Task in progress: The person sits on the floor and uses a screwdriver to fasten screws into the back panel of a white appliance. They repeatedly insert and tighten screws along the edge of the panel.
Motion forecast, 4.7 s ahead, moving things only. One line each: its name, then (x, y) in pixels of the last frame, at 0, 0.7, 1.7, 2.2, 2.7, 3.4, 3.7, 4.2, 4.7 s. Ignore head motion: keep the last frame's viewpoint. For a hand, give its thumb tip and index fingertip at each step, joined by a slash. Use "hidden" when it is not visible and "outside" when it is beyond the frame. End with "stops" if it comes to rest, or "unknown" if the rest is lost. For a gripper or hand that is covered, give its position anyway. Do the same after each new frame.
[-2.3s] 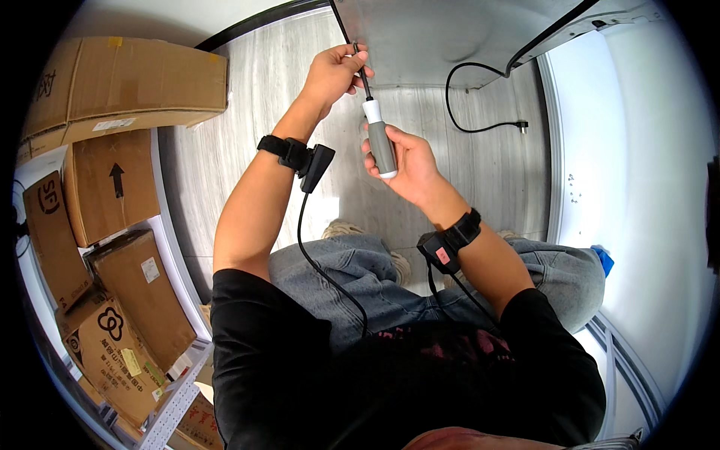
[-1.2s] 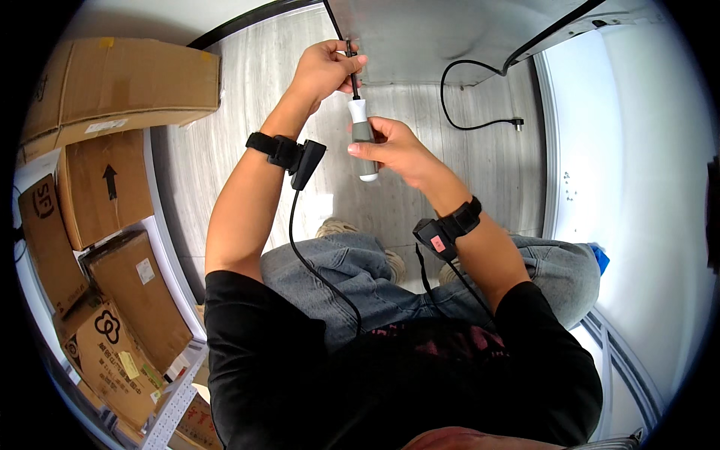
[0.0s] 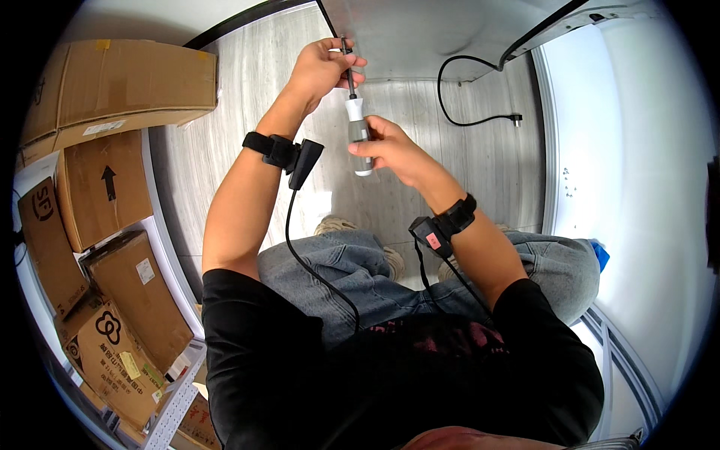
left hand: (350, 56)/(350, 46) (352, 54)/(351, 45) (346, 54)/(352, 44) (349, 48)/(353, 45) (349, 47)/(353, 45) (345, 40)/(355, 45) (341, 39)/(353, 47) (337, 39)/(350, 47) (335, 42)/(353, 45)
right hand: (351, 146)/(352, 133) (361, 141)/(366, 129) (354, 144)/(358, 133) (355, 148)/(359, 134) (358, 151)/(356, 129) (355, 149)/(376, 127) (357, 148)/(379, 129) (352, 139)/(354, 130) (352, 143)/(372, 124)

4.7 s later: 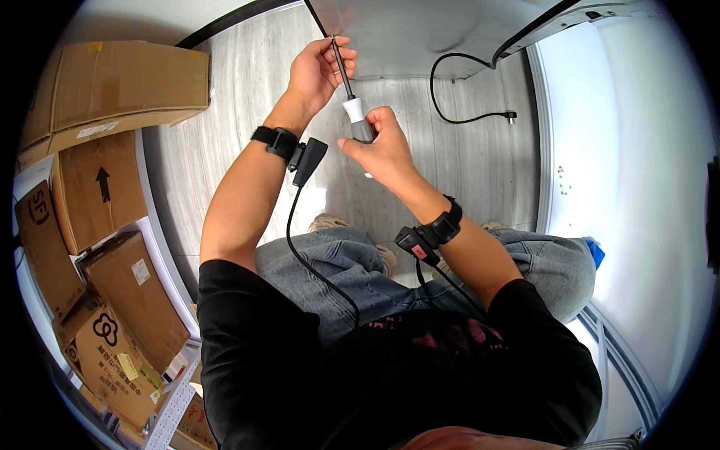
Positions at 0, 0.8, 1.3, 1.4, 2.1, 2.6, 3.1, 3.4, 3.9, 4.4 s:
gray and white screwdriver: (354, 111) (353, 113) (354, 113) (353, 113) (391, 121) (577, 172) (578, 227) (573, 226) (654, 178) (451, 131)
small silver screw: (333, 37) (333, 37) (333, 37) (334, 37) (346, 58) (523, 113) hidden hidden hidden hidden
left hand: (327, 41)/(346, 43) (331, 40)/(344, 44) (327, 41)/(343, 45) (326, 41)/(343, 45) (339, 55)/(353, 55) (521, 110)/(524, 113) (551, 154)/(551, 152) (547, 157)/(552, 154) (531, 138)/(533, 132) (335, 2)/(372, 1)
right hand: (344, 142)/(364, 123) (354, 123)/(352, 125) (342, 134)/(352, 126) (347, 129)/(351, 126) (397, 135)/(396, 136) (588, 188)/(583, 191) (580, 236)/(573, 233) (572, 236)/(569, 232) (650, 204)/(646, 178) (486, 185)/(444, 152)

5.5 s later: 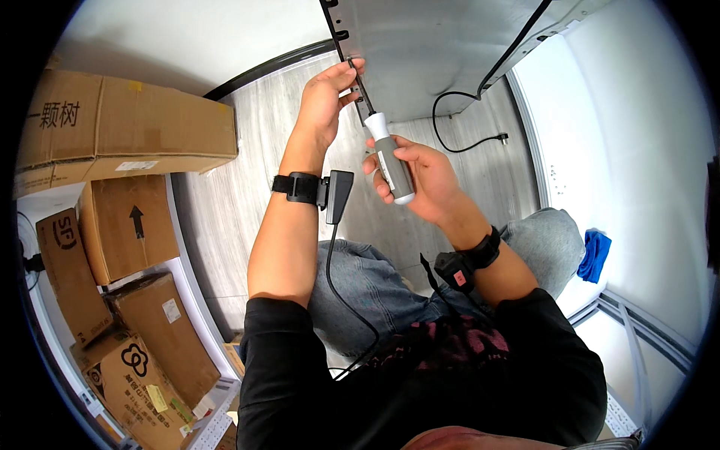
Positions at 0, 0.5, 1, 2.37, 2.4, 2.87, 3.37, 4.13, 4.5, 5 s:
gray and white screwdriver: (379, 133) (369, 137) (368, 137) (371, 137) (371, 137) (376, 136) (380, 136) (585, 144) (582, 209) (576, 219)
small silver screw: (350, 60) (349, 61) (348, 61) (348, 60) (348, 60) (346, 57) (347, 57) (511, 91) (522, 130) (529, 161)
left hand: (348, 70)/(362, 61) (360, 70)/(361, 69) (364, 72)/(360, 68) (355, 75)/(356, 66) (356, 75)/(356, 68) (354, 75)/(357, 66) (348, 69)/(358, 65) (535, 92)/(536, 98) (554, 151)/(552, 154) (537, 159)/(538, 155)
right hand: (399, 148)/(371, 144) (367, 170)/(365, 144) (376, 182)/(364, 153) (375, 175)/(368, 157) (376, 175)/(369, 156) (379, 169)/(371, 150) (371, 174)/(380, 148) (592, 168)/(591, 150) (584, 227)/(585, 219) (575, 235)/(578, 229)

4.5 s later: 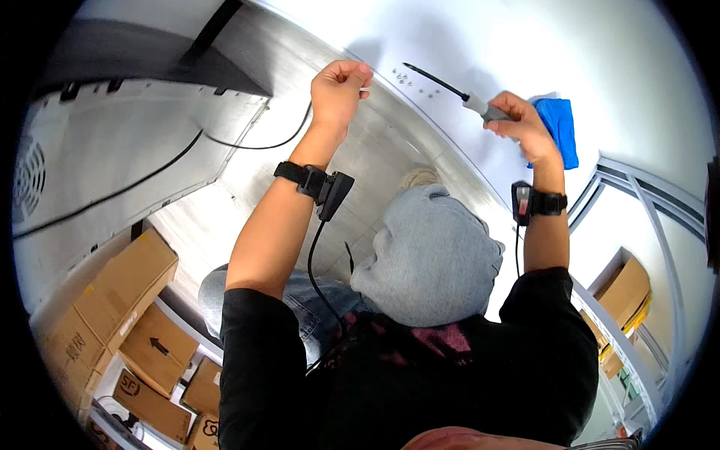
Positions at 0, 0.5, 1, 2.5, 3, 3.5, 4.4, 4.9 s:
gray and white screwdriver: (472, 102) (482, 113) (379, 53) (289, 130) (292, 130) (292, 129) stops
small silver screw: (303, 88) (392, 73) hidden hidden hidden hidden hidden hidden
left hand: (363, 66)/(366, 70) (384, 73)/(382, 67) (331, 101)/(329, 95) (263, 96)/(266, 94) (263, 97)/(264, 93) (262, 97)/(262, 92) (273, 94)/(274, 97) (276, 94)/(277, 101)
right hand: (489, 127)/(488, 113) (492, 136)/(494, 125) (404, 67)/(403, 60) (305, 137)/(302, 147) (307, 135)/(304, 144) (305, 134)/(304, 141) (294, 144)/(300, 125) (299, 147)/(304, 123)

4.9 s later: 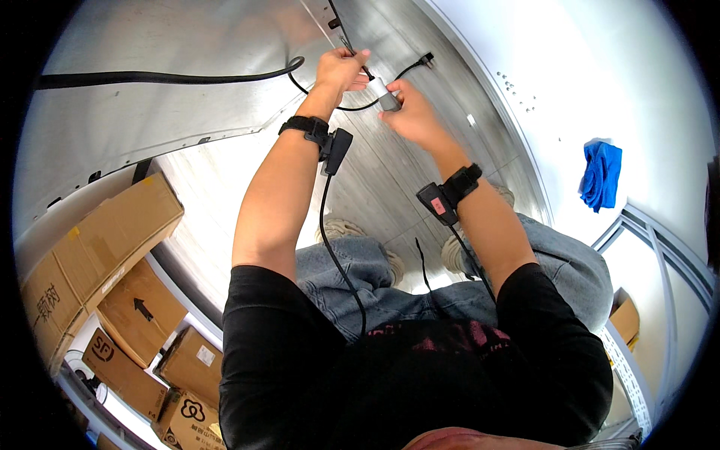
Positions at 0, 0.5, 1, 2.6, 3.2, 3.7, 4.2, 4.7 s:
gray and white screwdriver: (378, 89) (378, 90) (380, 91) (380, 93) (381, 91) (382, 90) (390, 97) (455, 119)
small silver screw: (341, 37) (341, 38) (341, 38) (342, 43) (340, 41) (344, 45) (351, 51) (439, 63)
left hand: (366, 53)/(363, 61) (369, 56)/(364, 65) (369, 57)/(365, 63) (355, 51)/(354, 51) (334, 43)/(351, 46) (340, 43)/(351, 44) (346, 47)/(355, 45) (442, 57)/(442, 56)
right hand: (380, 114)/(388, 91) (383, 116)/(386, 92) (387, 113)/(387, 99) (381, 107)/(381, 99) (379, 110)/(384, 104) (381, 113)/(391, 101) (390, 118)/(397, 108) (449, 139)/(454, 132)

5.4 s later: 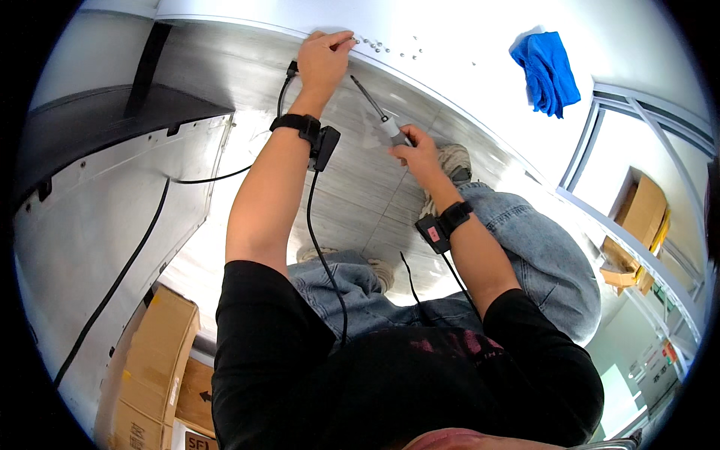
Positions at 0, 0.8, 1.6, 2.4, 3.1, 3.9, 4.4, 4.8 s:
gray and white screwdriver: (389, 126) (280, 176) (229, 256) (224, 257) (224, 258) (226, 254) (223, 261) (221, 266)
left hand: (351, 43)/(349, 33) (233, 170)/(238, 159) (191, 242)/(191, 234) (188, 240)/(187, 234) (187, 242)/(185, 235) (189, 236)/(191, 233) stops
right hand: (389, 148)/(393, 136) (293, 189)/(293, 183) (244, 264)/(243, 257) (237, 260)/(239, 259) (239, 259)/(239, 265) (243, 272)/(241, 253) (247, 280)/(242, 267) (241, 284)/(238, 270)

